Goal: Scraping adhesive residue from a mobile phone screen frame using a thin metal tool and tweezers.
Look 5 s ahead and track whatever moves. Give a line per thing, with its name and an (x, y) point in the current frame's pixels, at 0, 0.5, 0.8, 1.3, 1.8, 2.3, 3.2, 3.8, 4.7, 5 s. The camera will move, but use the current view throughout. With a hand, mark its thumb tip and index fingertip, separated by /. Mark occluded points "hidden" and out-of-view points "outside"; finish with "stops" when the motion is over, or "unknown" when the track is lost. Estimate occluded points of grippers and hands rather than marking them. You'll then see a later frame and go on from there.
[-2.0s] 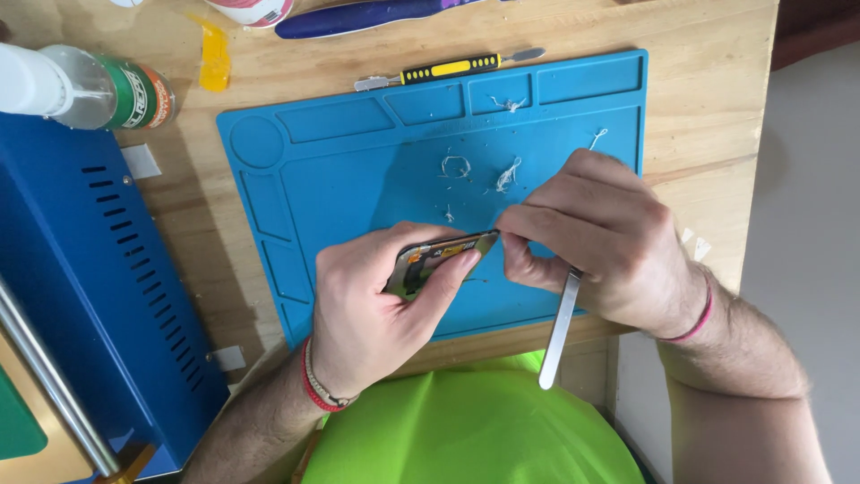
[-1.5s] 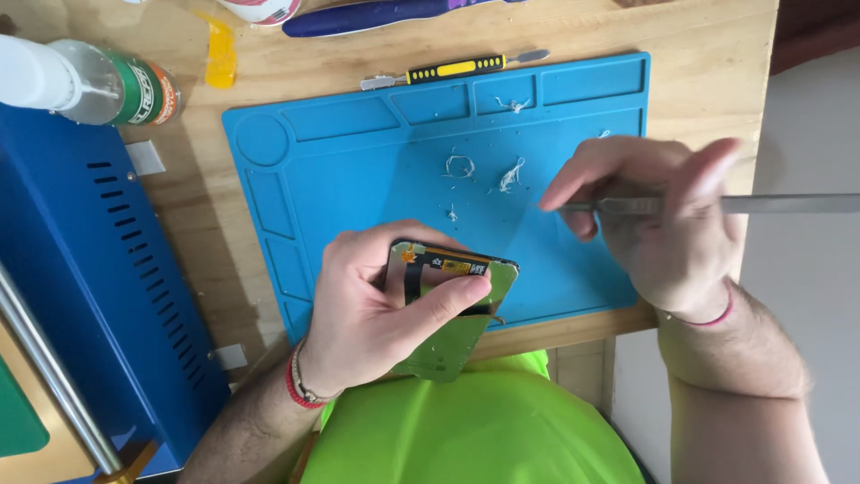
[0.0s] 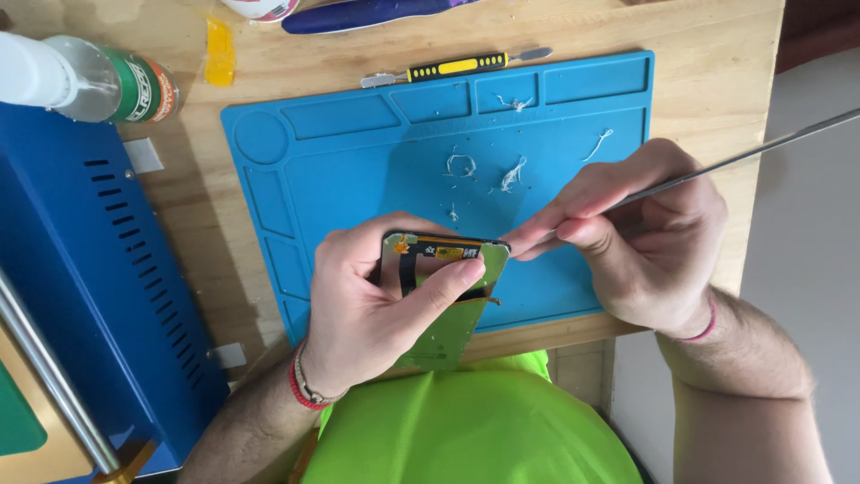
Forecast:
silver metal scalpel: (683, 179) (675, 176) (677, 179) (671, 179) (676, 181) (672, 176) (664, 174) (675, 184) (671, 180) (667, 177)
left hand: (480, 267)/(464, 251) (494, 289)/(480, 274) (494, 290)/(481, 275) (497, 291)/(482, 275) (493, 292)/(483, 274) (493, 290)/(479, 270) stops
right hand: (569, 226)/(575, 208) (560, 246)/(559, 229) (551, 247)/(550, 238) (551, 246)/(553, 239) (551, 247)/(553, 237) stops

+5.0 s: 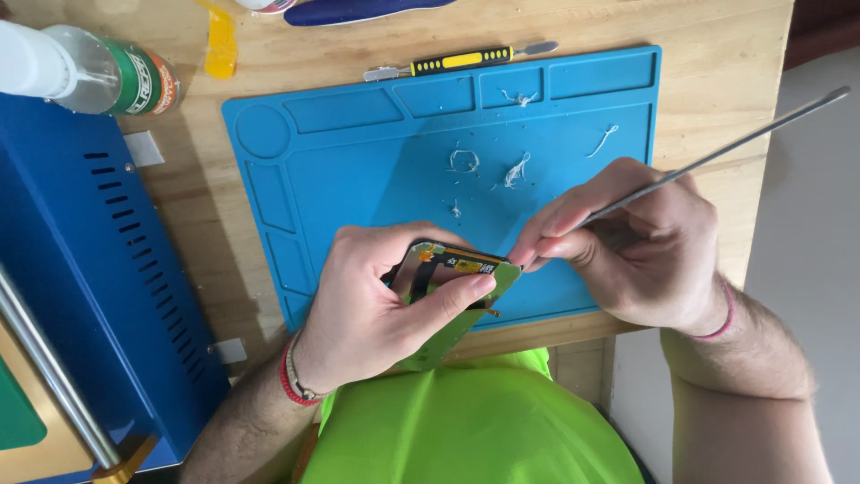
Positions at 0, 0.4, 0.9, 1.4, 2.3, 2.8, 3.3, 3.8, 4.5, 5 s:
left hand: (492, 286)/(481, 263) (491, 284)/(479, 264) (489, 283)/(478, 261) (490, 285)/(479, 266) (486, 283)/(475, 264) (482, 279)/(470, 259) (482, 278)/(468, 256) (481, 277)/(465, 257) (472, 258)/(446, 243) (476, 256)/(450, 245)
right hand: (551, 244)/(559, 229) (548, 243)/(552, 228) (552, 242)/(559, 226) (556, 244)/(554, 236) (552, 243)/(559, 224) (564, 241)/(574, 214) (549, 244)/(557, 222) (550, 244)/(557, 222) (557, 231)/(550, 215) (554, 229)/(551, 213)

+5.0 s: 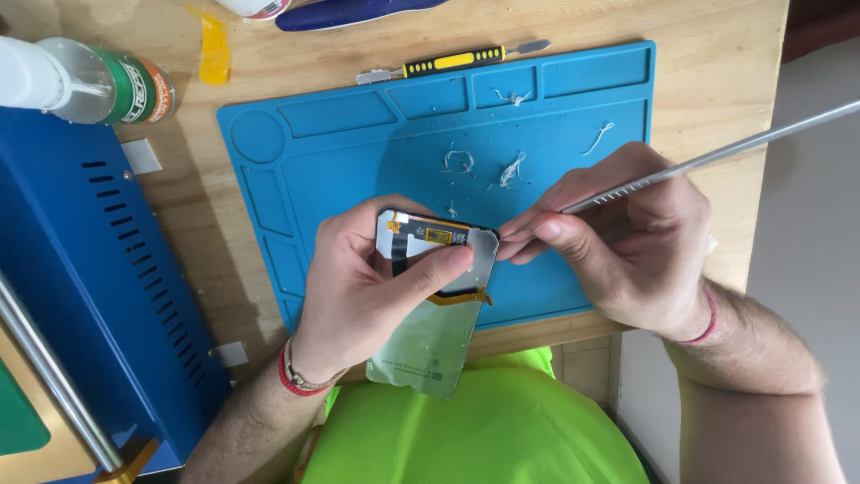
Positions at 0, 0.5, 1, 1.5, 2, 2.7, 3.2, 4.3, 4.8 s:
silver metal scalpel: (675, 171) (676, 172) (677, 176) (667, 171) (675, 173) (643, 187) (660, 180) (662, 188) (628, 208)
left hand: (471, 256)/(445, 245) (468, 255)/(442, 240) (465, 257)/(439, 242) (465, 255)/(439, 239) (466, 254)/(441, 239) (461, 249)/(435, 237) (459, 249)/(437, 235) (460, 244)/(437, 236) (455, 241)/(433, 231)
right hand: (546, 228)/(544, 212) (547, 225)/(535, 215) (539, 225)/(520, 224) (537, 226)/(525, 221) (537, 228)/(525, 223) (518, 254)/(519, 238) (529, 237)/(530, 220) (528, 233)/(524, 231) (505, 266)/(513, 249)

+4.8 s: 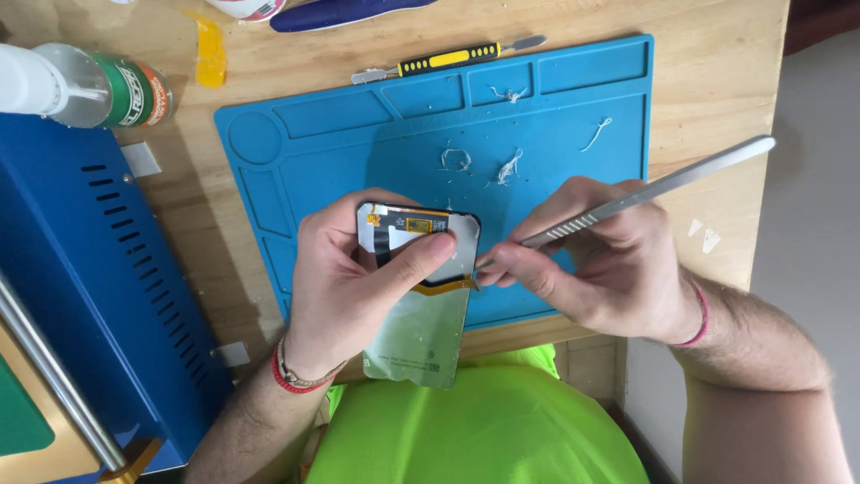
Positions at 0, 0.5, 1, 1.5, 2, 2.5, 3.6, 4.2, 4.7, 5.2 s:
phone screen panel with flex cables: (415, 293) (415, 290) (417, 292) (424, 280) (414, 266) (416, 271) (414, 274) (422, 290) (420, 288) (423, 295)
silver metal scalpel: (622, 204) (628, 201) (646, 194) (660, 172) (605, 188) (609, 188) (627, 204) (633, 181) (609, 195) (612, 189)
left hand: (449, 240)/(428, 231) (444, 234)/(424, 219) (449, 235)/(433, 222) (459, 258)/(438, 199) (436, 238)/(406, 183) (442, 243)/(419, 192) (441, 249)/(419, 193) (446, 261)/(431, 217) (454, 258)/(429, 210) (458, 266)/(434, 204)
right hand: (499, 264)/(507, 248) (501, 252)/(506, 237) (507, 238)/(502, 236) (520, 215)/(524, 203) (494, 247)/(498, 231) (495, 251)/(501, 236) (496, 244)/(499, 227) (513, 245)/(513, 225) (499, 270)/(507, 246) (505, 264)/(512, 240)

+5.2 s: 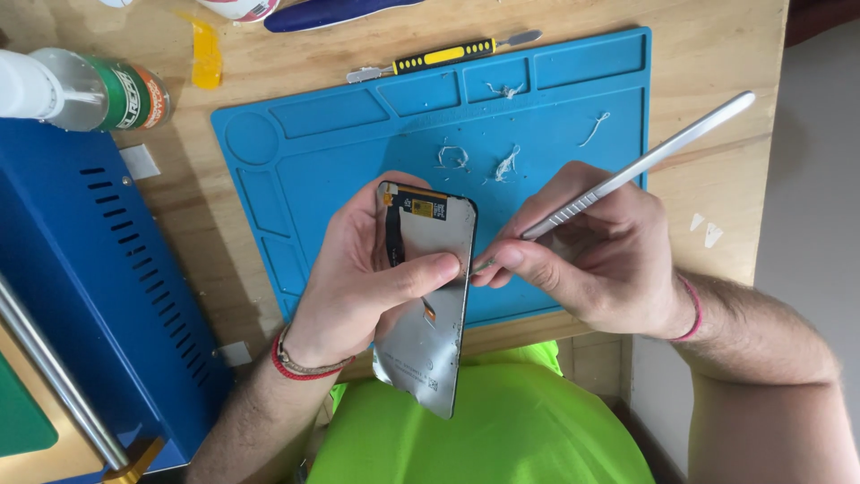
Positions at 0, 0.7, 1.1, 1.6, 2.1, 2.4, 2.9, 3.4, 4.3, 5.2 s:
phone screen panel with flex cables: (422, 293) (422, 289) (423, 290) (433, 267) (426, 271) (422, 276) (416, 275) (410, 270) (402, 262) (400, 263)
silver metal scalpel: (609, 186) (605, 181) (568, 182) (622, 145) (640, 142) (639, 150) (617, 162) (598, 187) (552, 225) (575, 206)
left hand: (457, 264)/(432, 202) (455, 260)/(428, 198) (457, 265)/(430, 202) (476, 280)/(422, 183) (472, 272)/(424, 192) (469, 267)/(422, 196) (465, 263)/(417, 195) (457, 249)/(413, 181) (446, 241)/(404, 181) (445, 237)/(400, 178)
right hand: (503, 262)/(511, 238) (501, 259)/(510, 238) (497, 270)/(494, 255) (522, 220)/(521, 207) (521, 214)/(540, 181) (518, 211)/(526, 189) (506, 233)/(519, 204) (492, 260)/(503, 228) (477, 308)/(476, 279) (476, 277)/(481, 251)

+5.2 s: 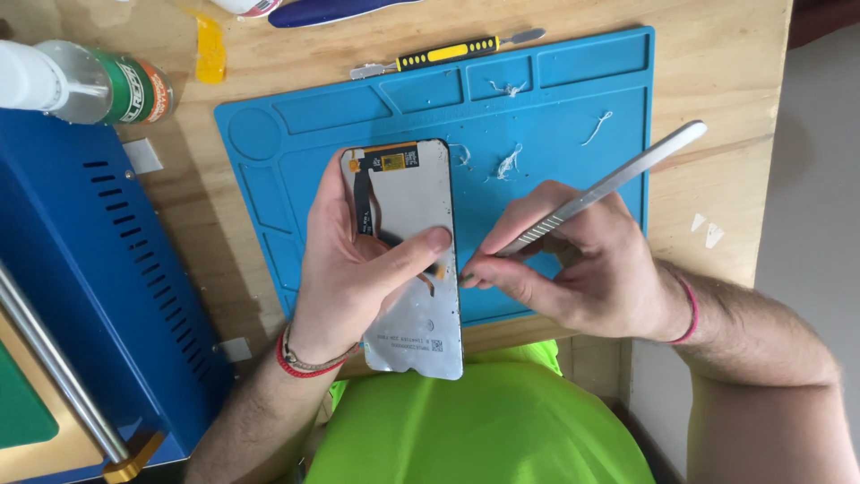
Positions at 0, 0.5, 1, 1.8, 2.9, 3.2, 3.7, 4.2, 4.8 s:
phone screen panel with flex cables: (404, 258) (407, 260) (400, 247) (430, 202) (411, 202) (424, 211) (412, 208) (415, 206) (404, 197)
silver metal scalpel: (580, 203) (588, 206) (582, 181) (664, 129) (567, 189) (613, 193) (563, 225) (600, 201) (573, 224)
left hand: (449, 233)/(405, 174) (454, 238)/(408, 175) (413, 222)/(371, 159) (465, 253)/(422, 184) (449, 233)/(405, 167) (454, 240)/(421, 155) (449, 237)/(411, 153) (446, 232)/(411, 163) (438, 221)/(401, 155)
right hand: (480, 274)/(486, 247) (484, 274)/(489, 249) (503, 279)/(502, 252) (559, 194)/(549, 173) (476, 270)/(481, 244) (489, 262)/(498, 237) (471, 302)/(473, 279) (481, 270)/(488, 246) (469, 291)/(471, 271)

